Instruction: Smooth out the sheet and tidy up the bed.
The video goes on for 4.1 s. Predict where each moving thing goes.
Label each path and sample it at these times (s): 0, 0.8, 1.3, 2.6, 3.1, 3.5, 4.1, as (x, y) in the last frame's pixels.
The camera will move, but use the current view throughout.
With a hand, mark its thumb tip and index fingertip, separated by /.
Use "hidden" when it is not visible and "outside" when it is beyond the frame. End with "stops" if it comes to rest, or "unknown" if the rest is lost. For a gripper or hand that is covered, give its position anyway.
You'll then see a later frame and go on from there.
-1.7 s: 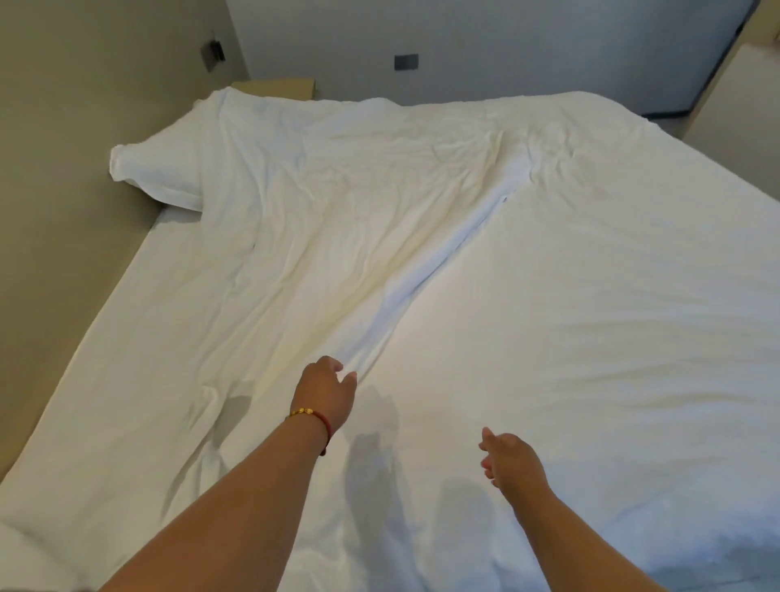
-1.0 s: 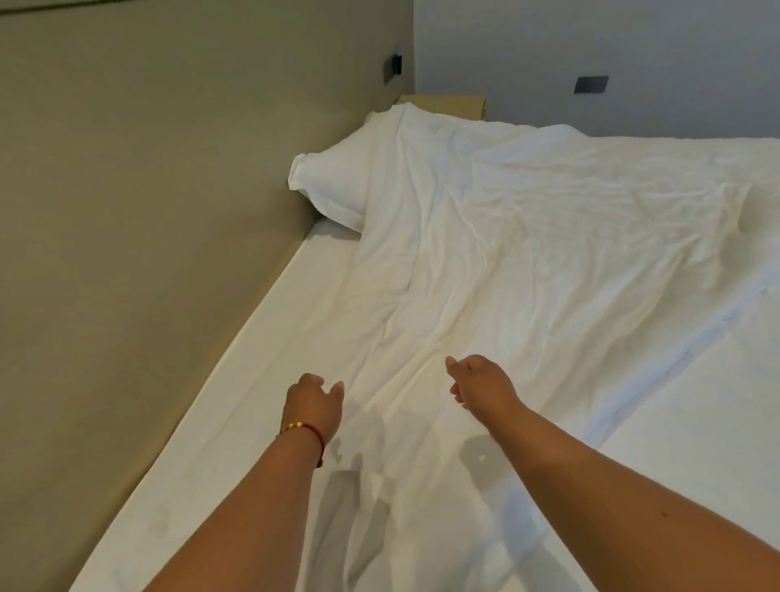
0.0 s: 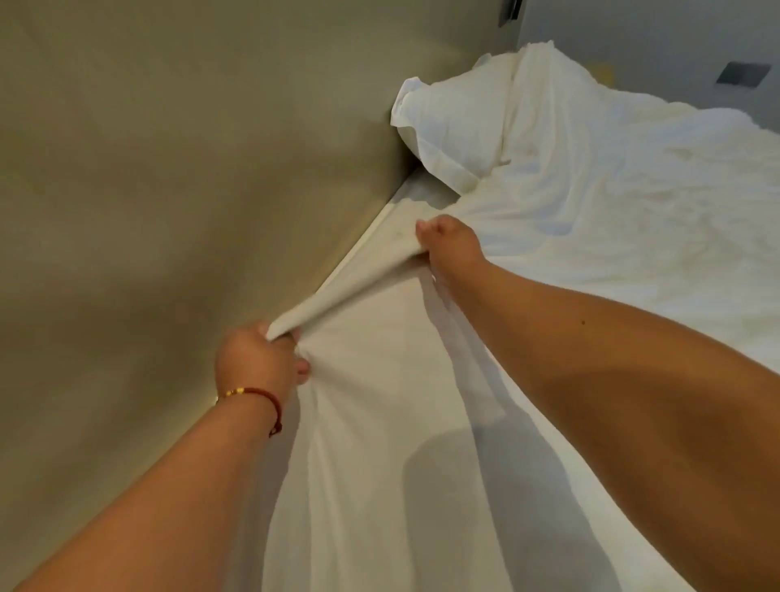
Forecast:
white duvet: (658, 269) (632, 293) (763, 317) (763, 317) outside outside outside
left hand: (293, 329)/(293, 333) (445, 407)/(424, 365) outside/(434, 555) unknown
right hand: (417, 222)/(423, 244) (439, 339)/(456, 316) (536, 527)/(526, 487) unknown

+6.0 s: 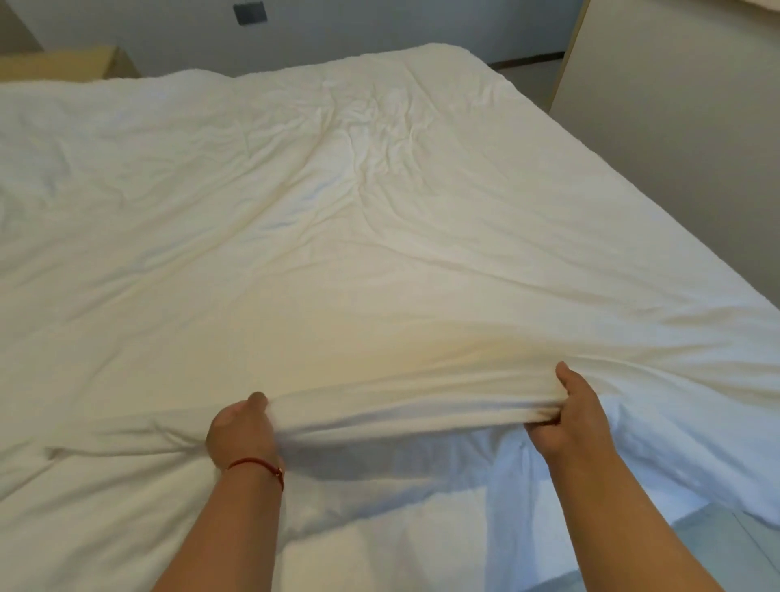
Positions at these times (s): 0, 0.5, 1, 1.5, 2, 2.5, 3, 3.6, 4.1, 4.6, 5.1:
white duvet: (329, 244) (334, 282) (363, 332) (381, 378) (408, 462) (361, 309) (315, 190) (341, 147) (337, 141) (331, 153) (296, 213)
left hand: (258, 395)/(264, 405) outside outside unknown
right hand: (547, 360)/(542, 358) (695, 538)/(698, 532) outside outside unknown

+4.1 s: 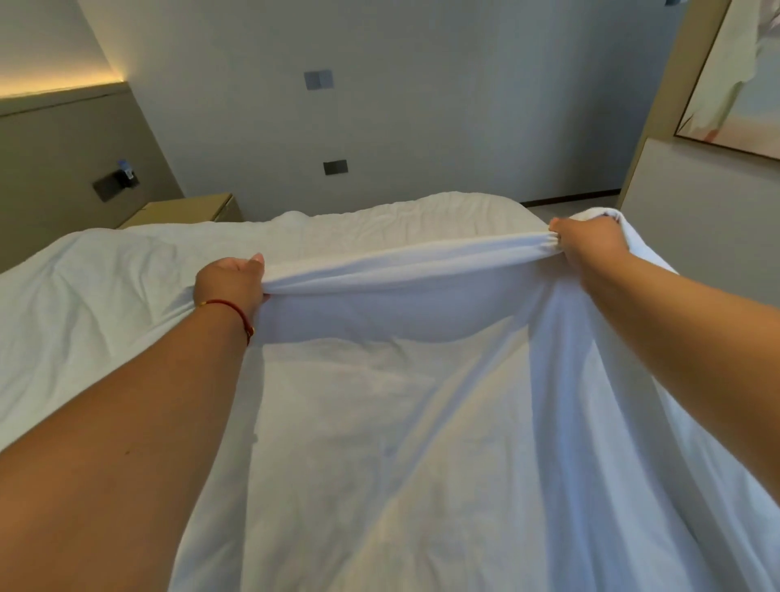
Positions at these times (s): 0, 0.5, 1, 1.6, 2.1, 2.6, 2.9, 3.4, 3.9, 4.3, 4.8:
white duvet: (378, 287) (376, 289) (339, 337) (339, 337) (339, 337) (339, 337) (339, 337) (339, 337) (339, 337) (24, 405) (8, 409)
left hand: (257, 252)/(256, 266) (288, 261)/(288, 259) (383, 376)/(370, 357) (377, 398)/(375, 382) (287, 589)/(280, 583) outside outside outside outside outside outside
right hand: (552, 222)/(559, 233) (474, 237)/(472, 251) (414, 372)/(423, 354) (416, 383)/(426, 365) (374, 528)/(387, 541) outside outside outside outside outside/(8, 500) outside

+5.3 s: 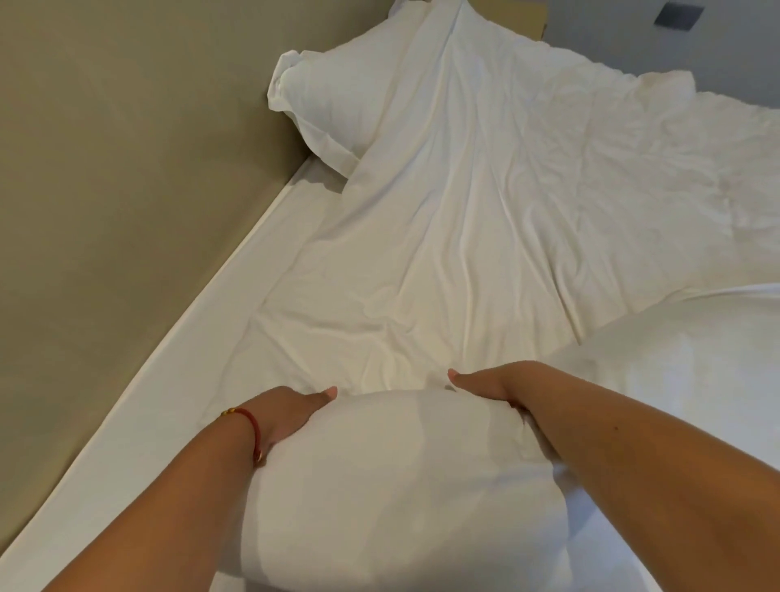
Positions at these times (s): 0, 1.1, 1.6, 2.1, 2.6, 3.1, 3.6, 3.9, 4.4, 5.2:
white duvet: (609, 287) (548, 256) (485, 291) (511, 218) (503, 267) (628, 373) outside hidden (715, 524) (630, 361)
left hand: (336, 385)/(319, 420) (341, 345)/(346, 325) (270, 206)/(251, 227) (287, 293)/(243, 296) (274, 334)/(246, 359) (207, 404)/(168, 431) outside outside (261, 528)/(221, 472) (333, 356)/(312, 343)
right hand: (448, 367)/(463, 407) (358, 270)/(374, 284) (408, 44)/(413, 53) (384, 219)/(399, 204) (340, 504)/(365, 423) (341, 578)/(360, 575) outside unknown

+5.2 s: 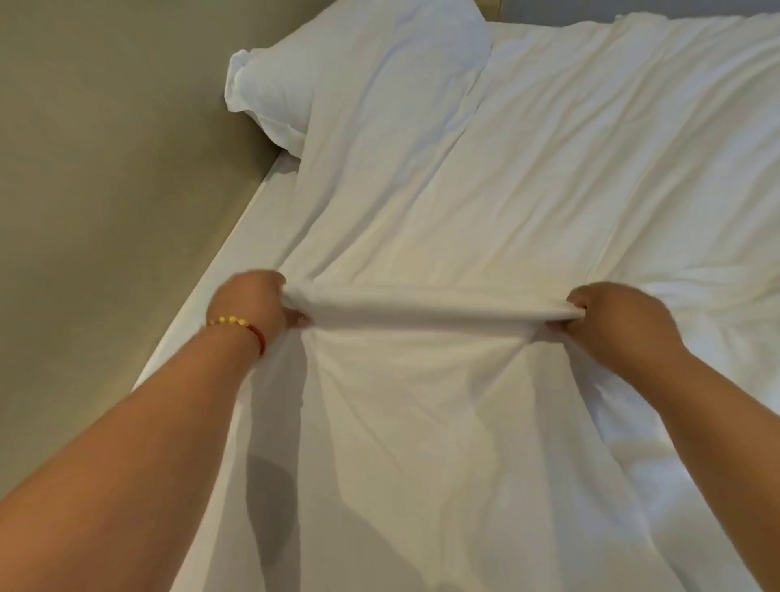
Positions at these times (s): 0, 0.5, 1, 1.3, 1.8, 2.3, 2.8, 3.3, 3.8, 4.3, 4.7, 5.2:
white duvet: (585, 256) (687, 284) (687, 284) (687, 284) (687, 284) (687, 284) (687, 284) (679, 284) (659, 234) stops
left hand: (307, 321)/(283, 310) (346, 256)/(333, 202) (397, 488)/(359, 432) (430, 540)/(389, 479) (747, 577)/(646, 485) outside outside (748, 319)/(740, 307) outside outside/(775, 274) outside outside
right hand: (558, 319)/(579, 332) (516, 263)/(527, 229) (507, 421)/(517, 372) (573, 529)/(579, 473) outside outside outside outside outside outside outside unknown

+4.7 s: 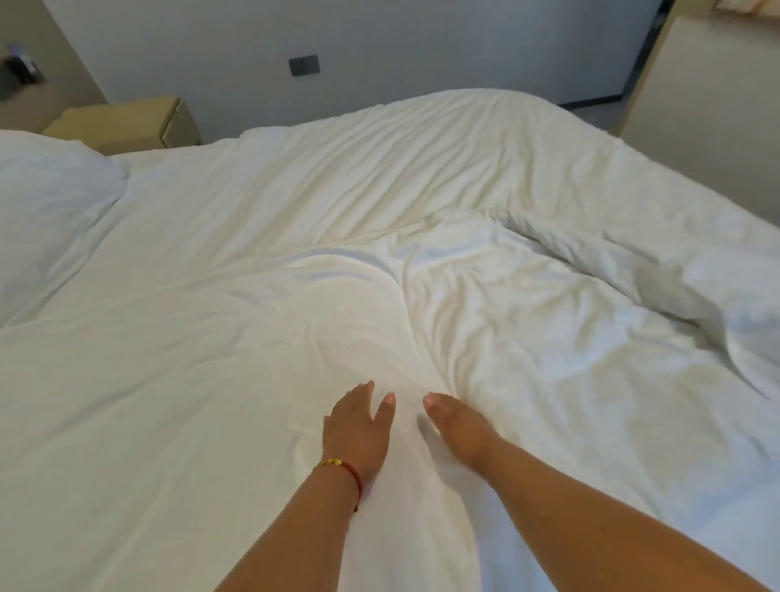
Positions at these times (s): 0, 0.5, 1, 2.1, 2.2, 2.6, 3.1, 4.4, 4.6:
white duvet: (366, 281) (366, 281) (366, 281) outside outside outside outside (697, 142) (691, 165)
left hand: (387, 393)/(370, 377) (670, 531)/(617, 489) outside outside outside outside outside outside outside
right hand: (427, 396)/(424, 398) outside outside outside outside outside outside outside outside

